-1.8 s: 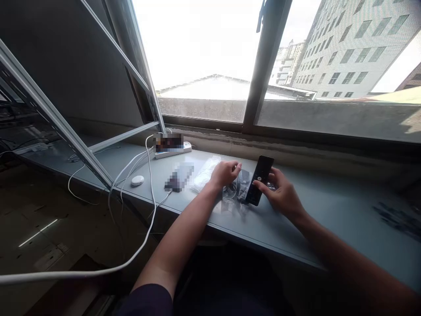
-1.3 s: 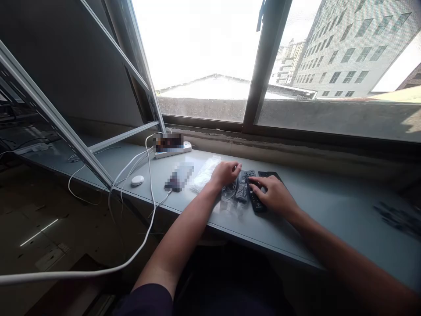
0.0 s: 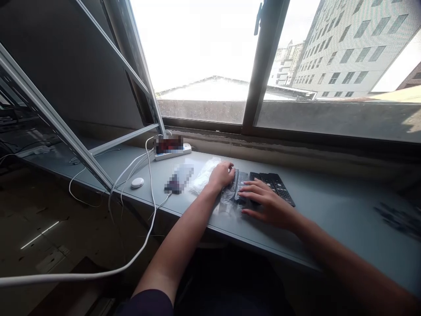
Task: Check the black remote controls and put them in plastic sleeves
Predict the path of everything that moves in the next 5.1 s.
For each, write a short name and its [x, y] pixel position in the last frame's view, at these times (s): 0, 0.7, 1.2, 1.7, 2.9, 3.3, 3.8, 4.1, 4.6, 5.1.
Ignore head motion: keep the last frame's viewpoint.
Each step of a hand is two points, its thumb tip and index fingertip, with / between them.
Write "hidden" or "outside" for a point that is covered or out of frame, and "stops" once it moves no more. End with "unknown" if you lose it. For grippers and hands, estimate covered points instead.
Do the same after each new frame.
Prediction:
black remote control: [241, 187] [245, 188] [248, 184] [253, 182] [258, 188] [260, 193] [259, 193] [255, 189] [251, 188] [252, 192]
clear plastic sleeve: [241, 190] [245, 190] [249, 187] [255, 185] [260, 191] [261, 196] [260, 195] [256, 191] [251, 187] [251, 190]
left hand: [234, 168]/[235, 166] [233, 169]/[235, 166] [242, 163]/[239, 161] [243, 160]/[238, 159] [244, 158]/[243, 174] [248, 162]/[237, 177] [247, 164]/[240, 182] [246, 164]/[237, 178] [241, 159]/[229, 174] [242, 163]/[231, 179]
right hand: [244, 210]/[237, 198] [254, 192]/[251, 195] [260, 192]/[255, 193] [269, 174]/[255, 172] [254, 189]/[247, 189] [252, 191]/[249, 194] [253, 190]/[250, 197] [250, 190]/[248, 197] stops

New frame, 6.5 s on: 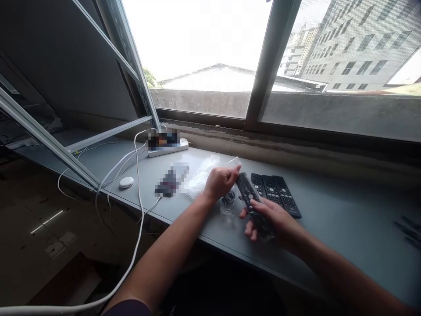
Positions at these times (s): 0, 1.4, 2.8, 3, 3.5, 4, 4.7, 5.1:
black remote control: [254, 205] [254, 204] [257, 207] [261, 210] [255, 210] [253, 208] [258, 212] [259, 214]
clear plastic sleeve: [251, 199] [250, 197] [252, 200] [256, 201] [246, 189] [242, 182] [244, 184] [242, 180]
left hand: [242, 168]/[229, 184] [238, 165]/[226, 183] [245, 171]/[232, 187] [247, 172]/[235, 189] [240, 163]/[241, 181] [237, 159]/[237, 176] [251, 173]/[251, 185] [244, 162]/[246, 172]
right hand: [249, 200]/[243, 201] [251, 198]/[240, 203] [251, 199]/[244, 207] [251, 199]/[243, 201] [250, 205]/[241, 205] [250, 208]/[240, 204] [253, 201]/[242, 204] [249, 205]/[236, 211]

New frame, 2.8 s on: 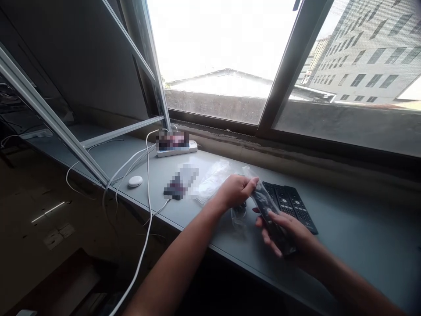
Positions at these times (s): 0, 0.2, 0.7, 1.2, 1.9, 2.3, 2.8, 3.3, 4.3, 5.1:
black remote control: [272, 219] [277, 222] [271, 222] [269, 220] [276, 225] [276, 227] [284, 254] [301, 216] [285, 228] [287, 223]
clear plastic sleeve: [268, 211] [270, 211] [259, 197] [259, 190] [269, 198] [271, 200] [255, 189] [267, 192] [249, 187] [261, 186]
left hand: [261, 180]/[245, 195] [262, 181]/[248, 197] [256, 171]/[254, 189] [253, 166]/[250, 184] [268, 183]/[265, 194] [261, 170]/[260, 180] [246, 162]/[244, 173] [253, 164]/[252, 169] [226, 154]/[225, 158] [247, 166]/[245, 165]
right hand: [268, 210]/[258, 217] [267, 210]/[256, 211] [266, 216]/[254, 215] [266, 219]/[254, 214] [271, 212]/[257, 214] [265, 217]/[250, 221] [276, 258]/[255, 249] [285, 204]/[273, 196] [267, 224]/[255, 210] [273, 213]/[260, 202]

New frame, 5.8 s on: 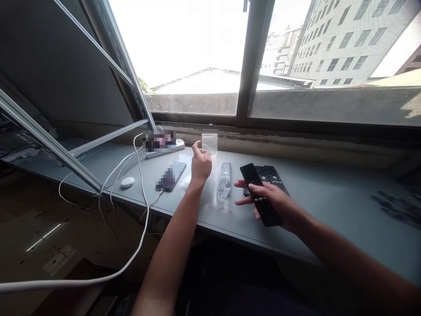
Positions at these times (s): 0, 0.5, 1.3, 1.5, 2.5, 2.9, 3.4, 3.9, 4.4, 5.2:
black remote control: [261, 195] [261, 196] [261, 196] [261, 195] [263, 191] [257, 183] [258, 182] [262, 180] [260, 180] [262, 173]
clear plastic sleeve: [209, 154] [206, 173] [204, 174] [200, 172] stops
black remote in plastic sleeve: [225, 182] [225, 182] [225, 182] [225, 182] [229, 189] [225, 189] stops
left hand: [206, 154]/[201, 143] [214, 160]/[204, 149] [213, 169]/[207, 151] [221, 161]/[215, 154] [242, 166]/[240, 161] [235, 173]/[236, 167] [233, 173]/[236, 168] [232, 173]/[237, 168] [236, 165]/[237, 166] [237, 164]/[238, 165]
right hand: [247, 185]/[239, 184] [248, 185]/[238, 187] [248, 185]/[239, 187] [248, 185]/[239, 186] [261, 171]/[247, 179] [259, 175]/[248, 175] [259, 176]/[248, 174] [262, 173]/[247, 174] [261, 174]/[249, 172] [255, 184]/[255, 172]

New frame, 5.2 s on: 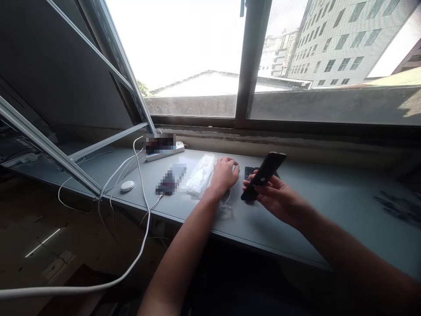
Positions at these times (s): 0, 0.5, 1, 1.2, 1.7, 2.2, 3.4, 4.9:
black remote control: [263, 176] [269, 180] [261, 182] [262, 179] [263, 185] [252, 184] [250, 191] [240, 184]
left hand: [237, 166]/[239, 167] [237, 172]/[238, 172] [232, 174]/[238, 172] [231, 174]/[238, 171] [231, 173]/[237, 169] [236, 170]/[237, 170] [245, 156]/[246, 156] [237, 170]/[239, 167]
right hand: [257, 186]/[256, 174] [258, 184]/[257, 175] [263, 173]/[252, 172] [262, 173]/[251, 172] [263, 176]/[249, 174] [256, 185]/[250, 175] [247, 187]/[245, 185] [242, 197]/[232, 204]

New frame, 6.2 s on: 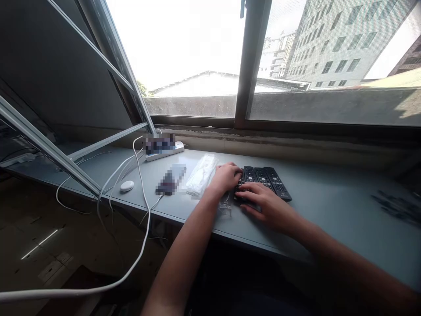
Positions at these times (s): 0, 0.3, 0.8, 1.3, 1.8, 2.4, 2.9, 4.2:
black remote in plastic sleeve: [225, 196] [225, 196] [225, 196] [224, 191] [239, 183] [255, 193] [262, 194] [250, 188]
left hand: [240, 173]/[243, 174] [239, 174]/[246, 175] [233, 171]/[234, 166] [228, 174]/[227, 162] [241, 162]/[235, 151] [254, 162]/[247, 154] [247, 154]/[257, 167] [243, 154]/[248, 165]
right hand: [243, 205]/[234, 197] [244, 204]/[235, 195] [243, 204]/[236, 193] [242, 205]/[235, 193] [248, 190]/[242, 175] [250, 184]/[242, 188] stops

